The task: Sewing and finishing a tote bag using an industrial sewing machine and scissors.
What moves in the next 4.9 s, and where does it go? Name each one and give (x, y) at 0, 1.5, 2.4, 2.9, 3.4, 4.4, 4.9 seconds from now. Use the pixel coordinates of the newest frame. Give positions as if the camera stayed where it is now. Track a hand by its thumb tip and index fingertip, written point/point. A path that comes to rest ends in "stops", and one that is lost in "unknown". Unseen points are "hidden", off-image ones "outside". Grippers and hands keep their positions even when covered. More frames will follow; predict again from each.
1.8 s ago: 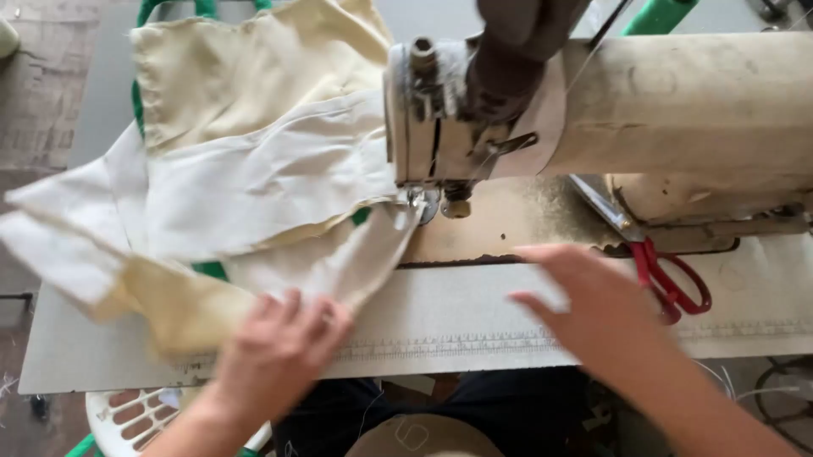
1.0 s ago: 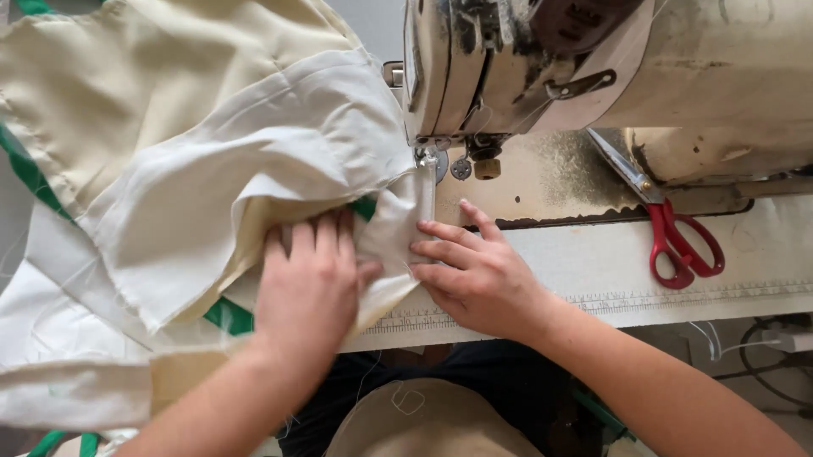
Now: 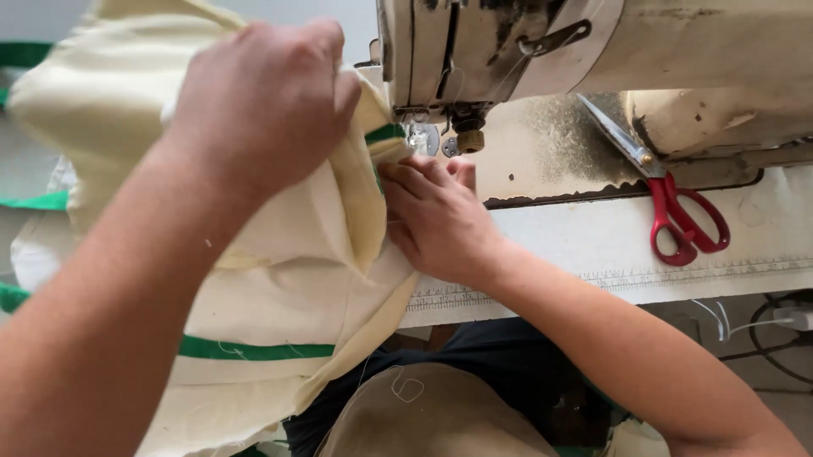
cream tote bag with green handles: (241, 241) (216, 254) (226, 244) (231, 247) (228, 244) (216, 258) (213, 258)
left hand: (341, 68)/(314, 96) (373, 165)/(381, 165) (409, 234)/(407, 232) (416, 237)/(417, 222) (417, 235)/(417, 221) (35, 284)/(25, 276) (17, 392)/(6, 366)
right hand: (388, 219)/(374, 180) (424, 279)/(400, 249) (427, 262)/(415, 254) (429, 266)/(419, 262) (730, 176)/(773, 150) (350, 394)/(399, 400) (396, 351)/(389, 369)

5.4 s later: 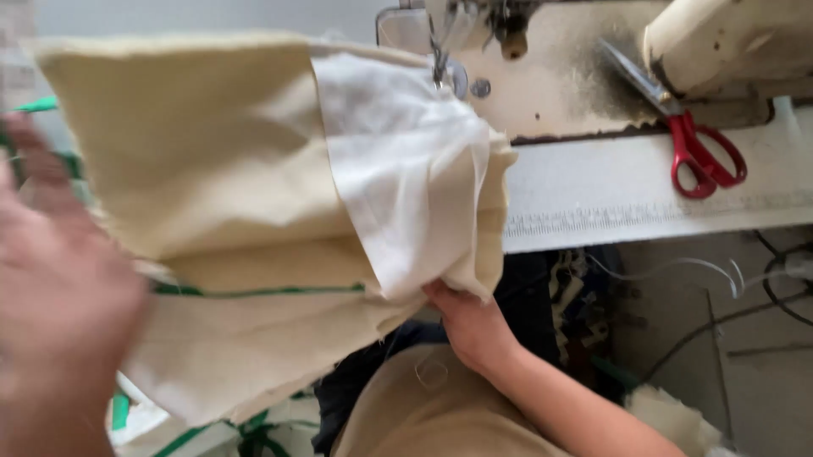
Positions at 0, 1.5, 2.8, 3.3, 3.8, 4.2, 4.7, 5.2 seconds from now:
cream tote bag with green handles: (273, 216) (239, 188) (287, 187) (269, 217) (280, 214) (279, 200) (278, 195) (286, 203)
right hand: (424, 275)/(421, 253) (445, 261)/(460, 271) (449, 243)/(440, 203) (483, 242)/(465, 201) (484, 196)/(467, 190) (454, 172)/(452, 147) (479, 216)/(464, 178) (487, 240)/(476, 205)

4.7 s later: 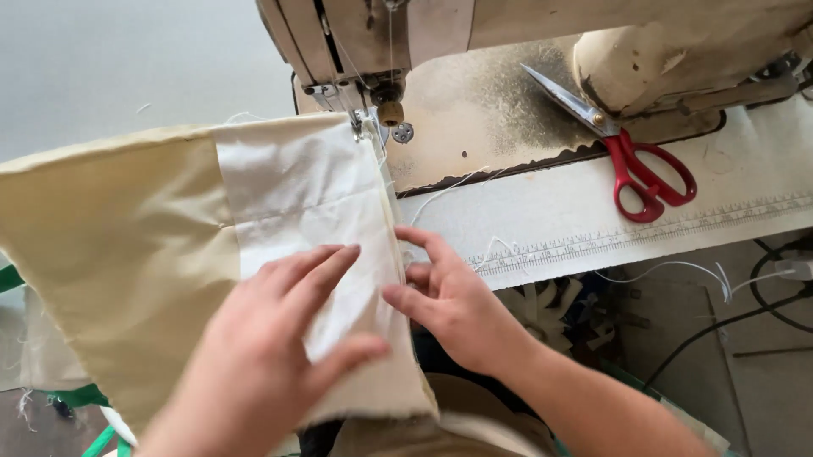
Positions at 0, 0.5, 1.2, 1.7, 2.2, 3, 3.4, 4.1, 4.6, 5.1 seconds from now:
cream tote bag with green handles: (203, 273) (207, 285) (177, 317) (152, 322) (196, 295) (205, 281) (207, 276) (206, 279) (192, 241) (208, 198)
left hand: (382, 364)/(354, 281) (382, 451)/(389, 439) outside outside/(163, 404) (353, 344)/(341, 297) (390, 323)/(379, 268) (369, 308)/(387, 285) (370, 309)/(392, 276) (345, 300)/(362, 281) (336, 249)/(365, 211)
right hand: (391, 285)/(388, 236) (413, 301)/(404, 261) (370, 227)/(371, 189) (303, 243)/(281, 203) (387, 298)/(377, 307) (402, 279)/(394, 280) (410, 283)/(417, 290) (409, 307)/(405, 288) (377, 301)/(377, 286) (377, 265)/(376, 232)

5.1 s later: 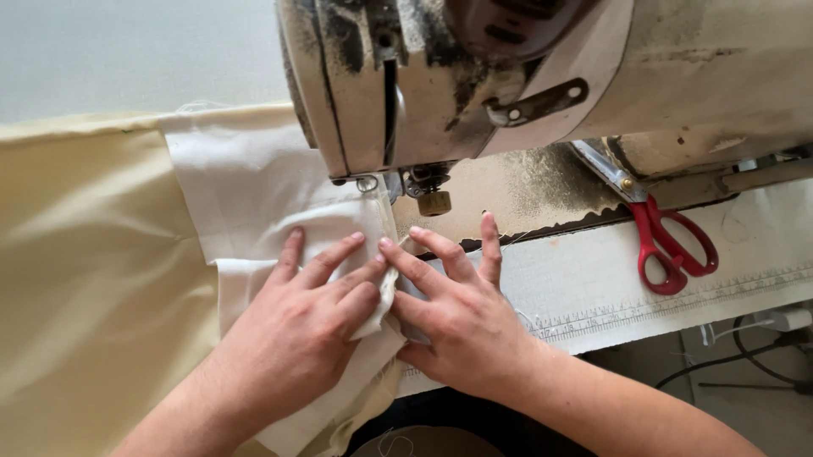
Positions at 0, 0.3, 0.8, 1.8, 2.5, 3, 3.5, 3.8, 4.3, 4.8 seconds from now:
cream tote bag with green handles: (178, 273) (167, 296) (98, 407) (137, 393) (129, 388) (136, 324) (141, 309) (149, 322) (161, 365) (161, 359)
left hand: (341, 328)/(377, 282) (358, 303)/(370, 234) outside outside/(296, 449) outside/(315, 450) outside outside/(258, 431) outside outside outside/(372, 410)
right hand: (390, 345)/(391, 307) (395, 327)/(378, 269) outside outside (367, 410)/(359, 355) outside/(408, 414) (380, 432)/(351, 429) (380, 437)/(366, 417) (384, 451)/(374, 436) (384, 447)/(387, 439)

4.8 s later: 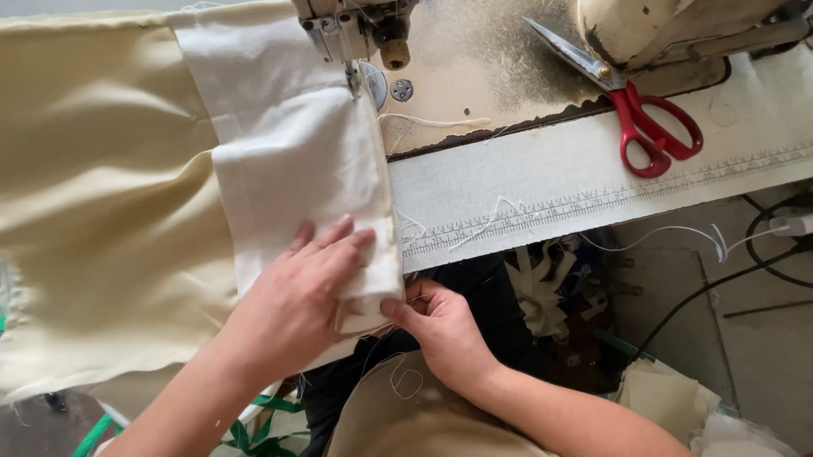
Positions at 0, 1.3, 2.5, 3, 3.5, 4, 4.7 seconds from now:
cream tote bag with green handles: (191, 203) (192, 201) (209, 192) (203, 184) (199, 158) (200, 111) (125, 151)
left hand: (340, 295)/(364, 251) (351, 272)/(384, 234) (395, 258)/(385, 216) (373, 192)/(366, 162) (374, 191)/(364, 158) (356, 139)/(342, 121) (196, 178)/(208, 173)
right hand: (384, 307)/(388, 305) (389, 304)/(390, 302) (390, 228)/(376, 227) (398, 221)/(381, 226) (393, 221)/(379, 217) (376, 163)/(364, 161) (318, 268)/(312, 270)

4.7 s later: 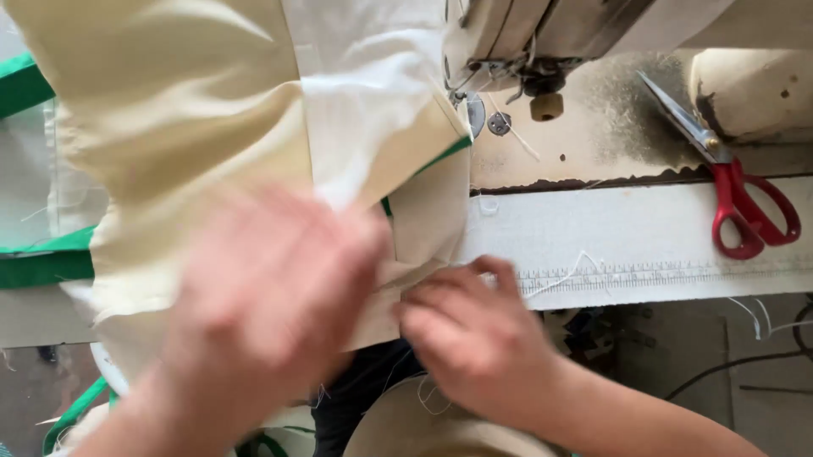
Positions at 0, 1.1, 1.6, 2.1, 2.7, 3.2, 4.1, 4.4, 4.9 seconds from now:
cream tote bag with green handles: (254, 165) (257, 195) (268, 178) (270, 194) (274, 182) (288, 181) (288, 176) (298, 180) (296, 172)
left hand: (334, 212)/(342, 205) (390, 299)/(394, 291) (339, 267)/(368, 253) (380, 291)/(387, 278) (401, 284)/(401, 254) (414, 276)/(446, 239) (429, 185)/(460, 160) (383, 121)/(388, 113) (454, 210)/(487, 192)
right hand: (416, 311)/(407, 311) (429, 346)/(432, 348) (431, 351)/(430, 351) (445, 332)/(431, 315) (455, 322)/(431, 293) (437, 346)/(449, 313) (430, 359)/(448, 311) (432, 355)/(450, 313) (433, 352)/(450, 310)

